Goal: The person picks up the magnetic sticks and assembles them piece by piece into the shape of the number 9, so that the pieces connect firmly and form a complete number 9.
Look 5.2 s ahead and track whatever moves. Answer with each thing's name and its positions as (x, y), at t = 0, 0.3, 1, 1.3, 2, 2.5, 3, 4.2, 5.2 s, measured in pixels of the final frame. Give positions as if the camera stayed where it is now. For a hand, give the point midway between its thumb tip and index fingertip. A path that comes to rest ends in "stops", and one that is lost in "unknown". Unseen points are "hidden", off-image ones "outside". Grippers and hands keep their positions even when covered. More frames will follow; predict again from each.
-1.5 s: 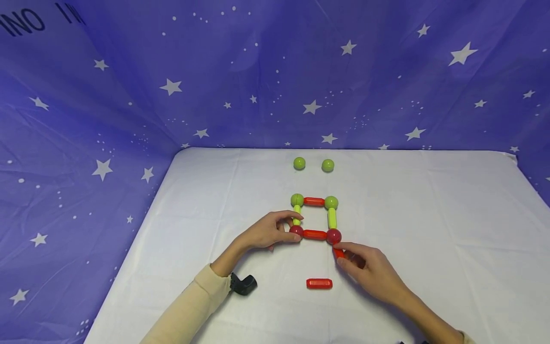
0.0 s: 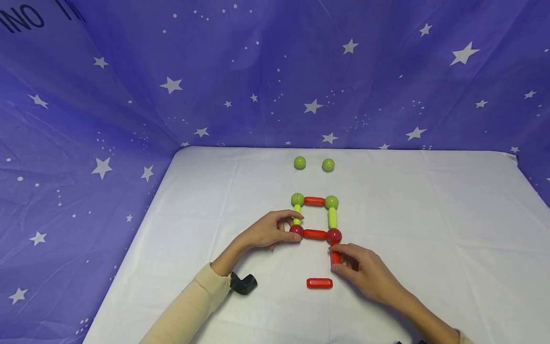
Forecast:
right hand: (330, 262) (330, 261) (330, 262) (330, 261) (338, 217) (332, 177) (329, 164) (328, 163) (326, 171)

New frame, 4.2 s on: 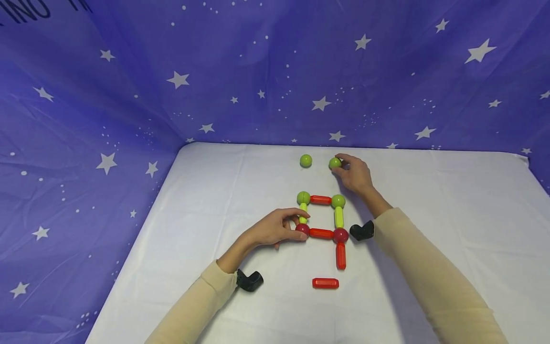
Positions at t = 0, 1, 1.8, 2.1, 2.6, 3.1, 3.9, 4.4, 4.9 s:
green magnetic ball: (335, 164) (335, 170) (334, 180) (336, 187) (338, 203) (339, 227) (332, 270) (335, 280) (339, 280)
right hand: (335, 162) (333, 170) (334, 181) (334, 188) (338, 205) (338, 231) (330, 275) (332, 286) (337, 284)

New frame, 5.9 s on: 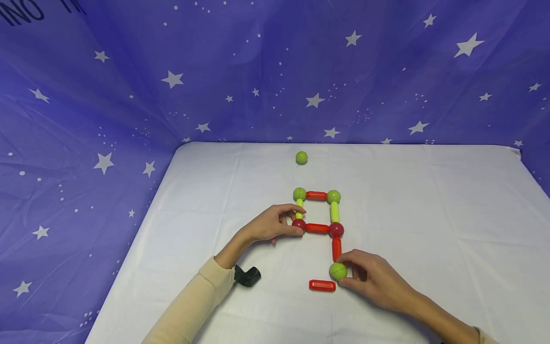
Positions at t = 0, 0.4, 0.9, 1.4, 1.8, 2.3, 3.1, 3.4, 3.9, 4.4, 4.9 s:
right hand: (337, 277) (338, 277) (337, 276) (339, 269) (336, 270) (336, 267) (335, 265) (333, 255) (328, 253) stops

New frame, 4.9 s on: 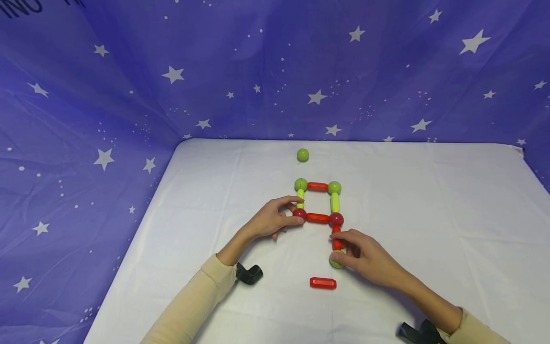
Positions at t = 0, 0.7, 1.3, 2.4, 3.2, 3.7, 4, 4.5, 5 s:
red magnetic stick: (323, 283) (323, 283) (323, 283) (323, 283) (323, 282) (322, 282) (321, 278) (316, 265) (321, 255)
left hand: (303, 213) (303, 213) (302, 213) (319, 283) (319, 286) (317, 283) (315, 280) (311, 268) (315, 258)
right hand: (330, 251) (334, 263) stops

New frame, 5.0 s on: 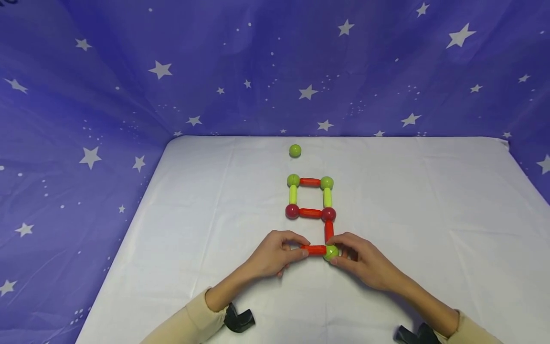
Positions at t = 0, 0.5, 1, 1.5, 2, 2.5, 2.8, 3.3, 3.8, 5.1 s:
left hand: (308, 253) (305, 252) (304, 252) (304, 252) (294, 234) (282, 211) (277, 192) (284, 159) (291, 146) (294, 149)

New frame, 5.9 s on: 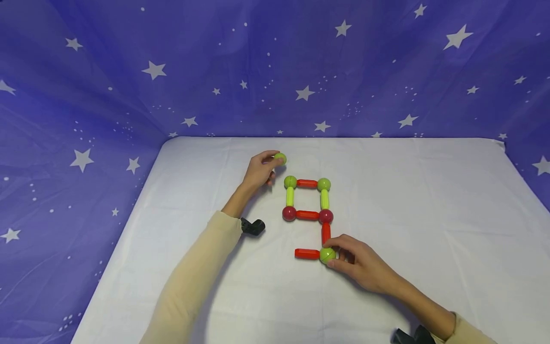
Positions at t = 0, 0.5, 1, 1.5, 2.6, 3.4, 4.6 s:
green magnetic ball: (280, 160) (277, 175) (277, 198) (277, 216) (282, 248) (286, 250) (286, 252)
left hand: (280, 155) (278, 172) (278, 195) (279, 216) (283, 251) (288, 254) (287, 256)

